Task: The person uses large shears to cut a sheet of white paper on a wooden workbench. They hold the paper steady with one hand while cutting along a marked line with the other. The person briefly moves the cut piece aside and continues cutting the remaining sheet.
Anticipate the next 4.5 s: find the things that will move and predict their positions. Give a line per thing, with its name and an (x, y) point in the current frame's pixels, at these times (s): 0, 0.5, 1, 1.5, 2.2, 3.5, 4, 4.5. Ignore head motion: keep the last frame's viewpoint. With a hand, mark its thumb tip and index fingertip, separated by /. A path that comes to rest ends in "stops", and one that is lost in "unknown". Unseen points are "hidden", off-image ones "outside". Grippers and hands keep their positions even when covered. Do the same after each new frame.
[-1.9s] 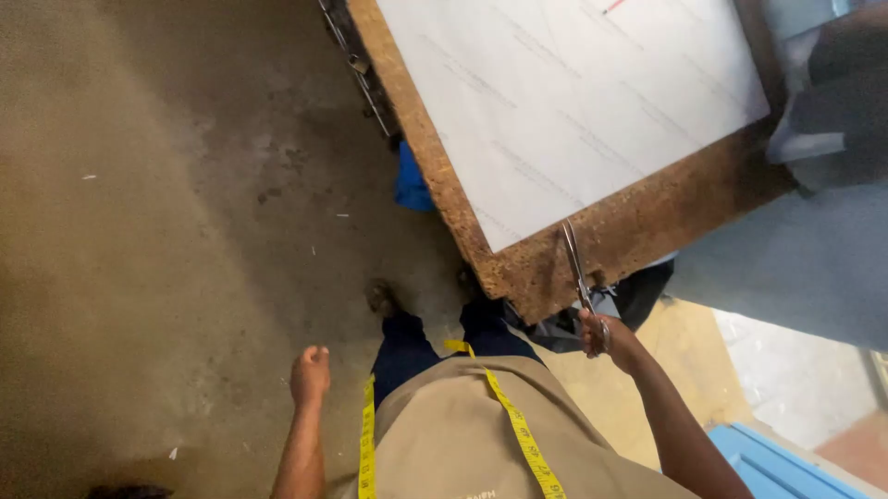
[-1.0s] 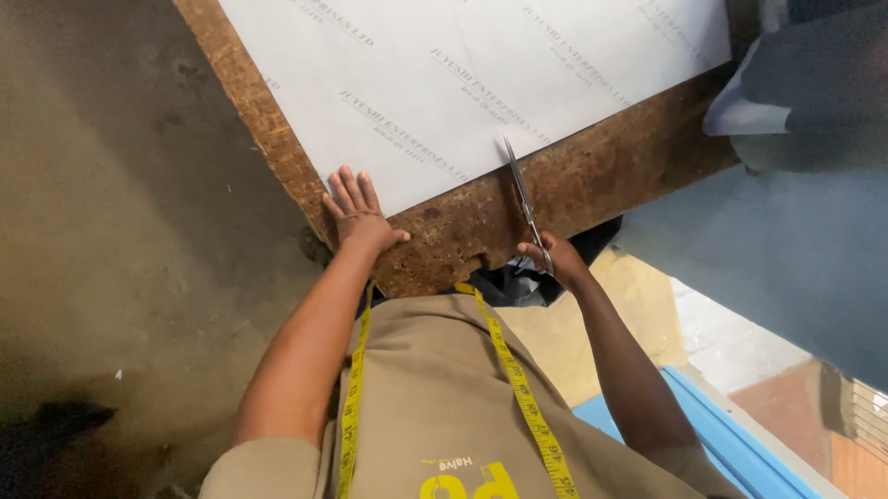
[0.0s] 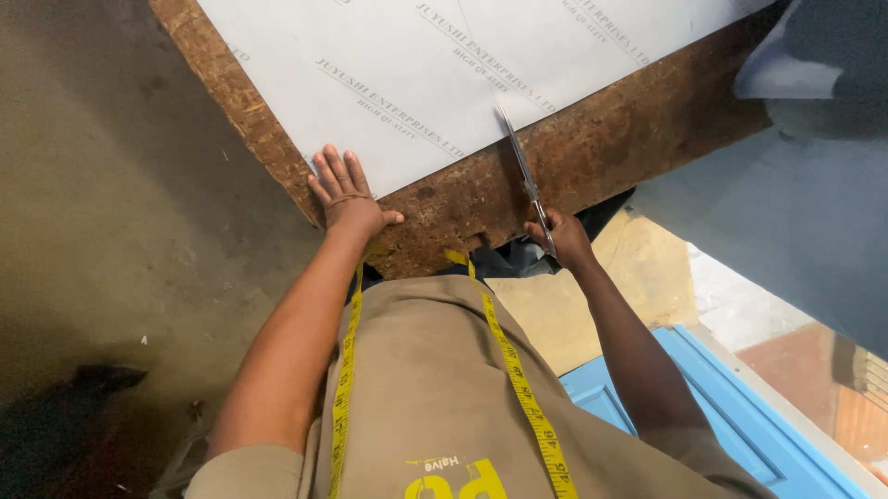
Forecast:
large metal shears: (529, 184) (526, 181) (523, 167) (518, 152) (510, 139) (493, 86) (482, 55) (483, 56)
right hand: (521, 228)/(534, 234) (523, 224)/(535, 229) (517, 206)/(530, 212) (509, 192)/(526, 197) (503, 183)/(520, 189) (477, 129)/(500, 135) (467, 95)/(496, 107) (467, 101)/(495, 112)

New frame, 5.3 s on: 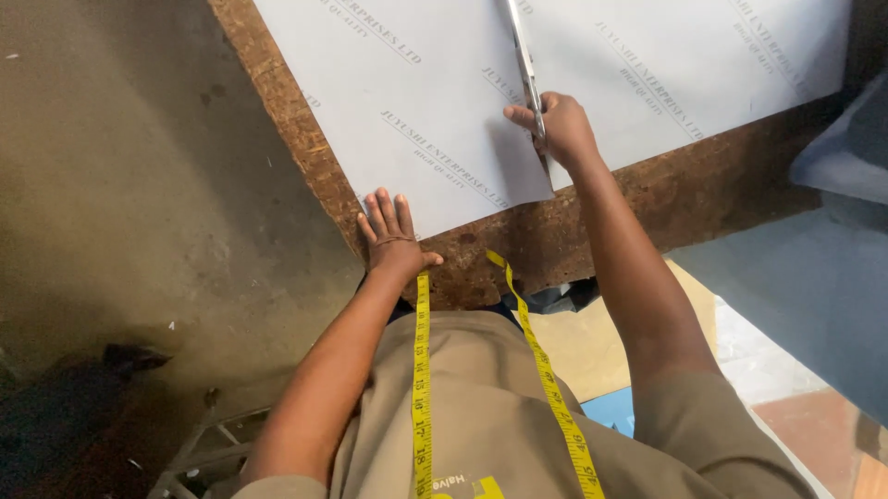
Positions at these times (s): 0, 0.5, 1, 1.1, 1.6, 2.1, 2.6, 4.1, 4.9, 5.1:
large metal shears: (526, 62) (520, 44) (511, 13) (512, 12) outside outside outside outside outside outside
left hand: (442, 259)/(398, 196) (443, 259)/(400, 196) (443, 260)/(401, 197) (444, 260)/(401, 197) (444, 260)/(402, 196) (445, 260)/(406, 196) (434, 272)/(417, 206) outside outside outside
right hand: (504, 110)/(525, 121) (499, 90)/(525, 100) (487, 56)/(514, 65) (488, 58)/(513, 67) (482, 19)/(514, 28) (486, 25)/(513, 33) (498, 34)/(523, 49) (470, 43)/(490, 54) (463, 15)/(487, 32) (466, 22)/(490, 38)

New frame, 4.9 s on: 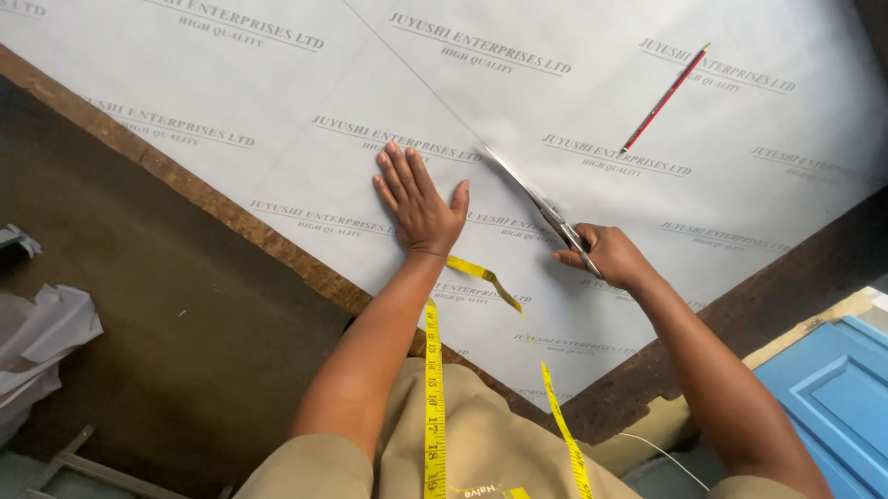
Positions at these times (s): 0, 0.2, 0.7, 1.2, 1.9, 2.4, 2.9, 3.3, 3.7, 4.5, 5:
large metal shears: (544, 208) (545, 209) (538, 198) (529, 188) (508, 166) (478, 137) (457, 114) (452, 104) (424, 71) (382, 34) outside
right hand: (557, 260)/(579, 259) (559, 258)/(581, 258) (548, 249)/(572, 248) (537, 237)/(562, 240) (516, 216)/(541, 217) (485, 192)/(513, 193) (463, 165)/(493, 167) (462, 163)/(489, 165) (428, 129)/(462, 131) (394, 101)/(425, 102) (356, 66)/(393, 59)

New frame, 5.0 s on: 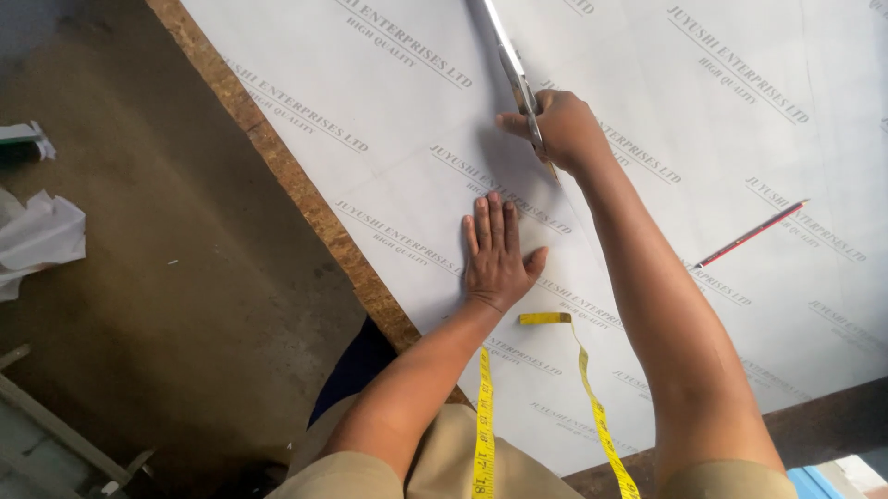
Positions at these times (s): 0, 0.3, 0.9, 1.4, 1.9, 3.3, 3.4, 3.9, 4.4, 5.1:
large metal shears: (512, 62) (513, 68) (514, 69) (514, 71) (507, 55) outside outside outside outside outside
left hand: (546, 246)/(509, 203) (546, 246)/(509, 203) (540, 250)/(510, 206) outside outside outside outside outside outside outside
right hand: (499, 121)/(537, 128) (504, 125)/(541, 128) (501, 127)/(522, 128) (502, 136)/(538, 134) (498, 120)/(530, 118) (447, 24)/(495, 22) (454, 30)/(499, 19) outside (451, 20)/(480, 26) outside

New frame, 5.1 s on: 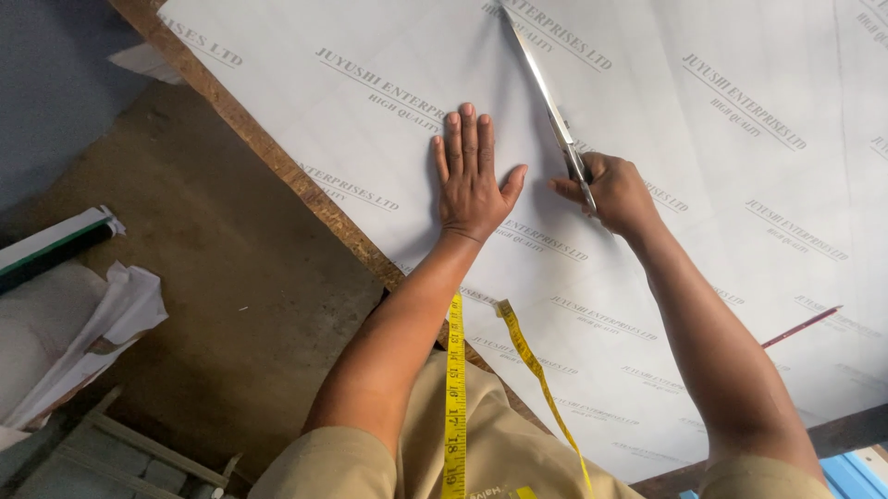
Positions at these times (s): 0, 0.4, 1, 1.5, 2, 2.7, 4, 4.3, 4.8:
large metal shears: (559, 128) (548, 93) (528, 54) (516, 34) outside outside (574, 399) (573, 435) outside
white printed sheet with dark backing: (490, 240) (490, 240) (490, 240) (490, 240) (490, 240) (490, 240) (468, 202) (573, 311) (617, 341)
left hand: (526, 163)/(484, 116) (523, 164)/(484, 116) (523, 165)/(483, 116) (521, 163)/(483, 114) (522, 163)/(484, 115) (519, 166)/(481, 117) (507, 150)/(497, 156) (639, 346)/(633, 349) (599, 339)/(592, 306)
right hand: (553, 188)/(578, 192) (536, 154)/(564, 159) (514, 119)/(545, 124) (507, 108)/(538, 115) (484, 69)/(535, 69) (461, 28)/(512, 28) (541, 424)/(548, 437) (545, 457)/(549, 467) (480, 495)/(470, 497)

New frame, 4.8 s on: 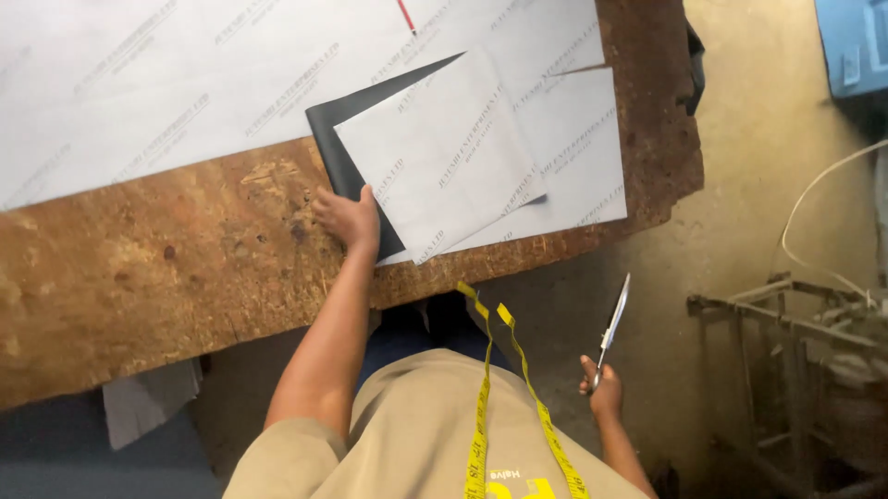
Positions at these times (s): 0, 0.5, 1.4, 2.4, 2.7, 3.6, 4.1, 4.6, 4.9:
large metal shears: (608, 335) (512, 455) outside hidden hidden outside (749, 459) (760, 361) (805, 244)
white printed sheet with dark backing: (451, 159) (495, 162) (553, 222) outside outside outside hidden hidden hidden
left hand: (368, 186)/(326, 186) (494, 188)/(480, 178) (505, 269)/(518, 237) outside outside (724, 410)/(724, 409) (638, 432)/(642, 436) (600, 438)/(606, 440) (616, 447)/(617, 446)
right hand: (581, 360)/(584, 372) (498, 460)/(500, 473) outside unknown

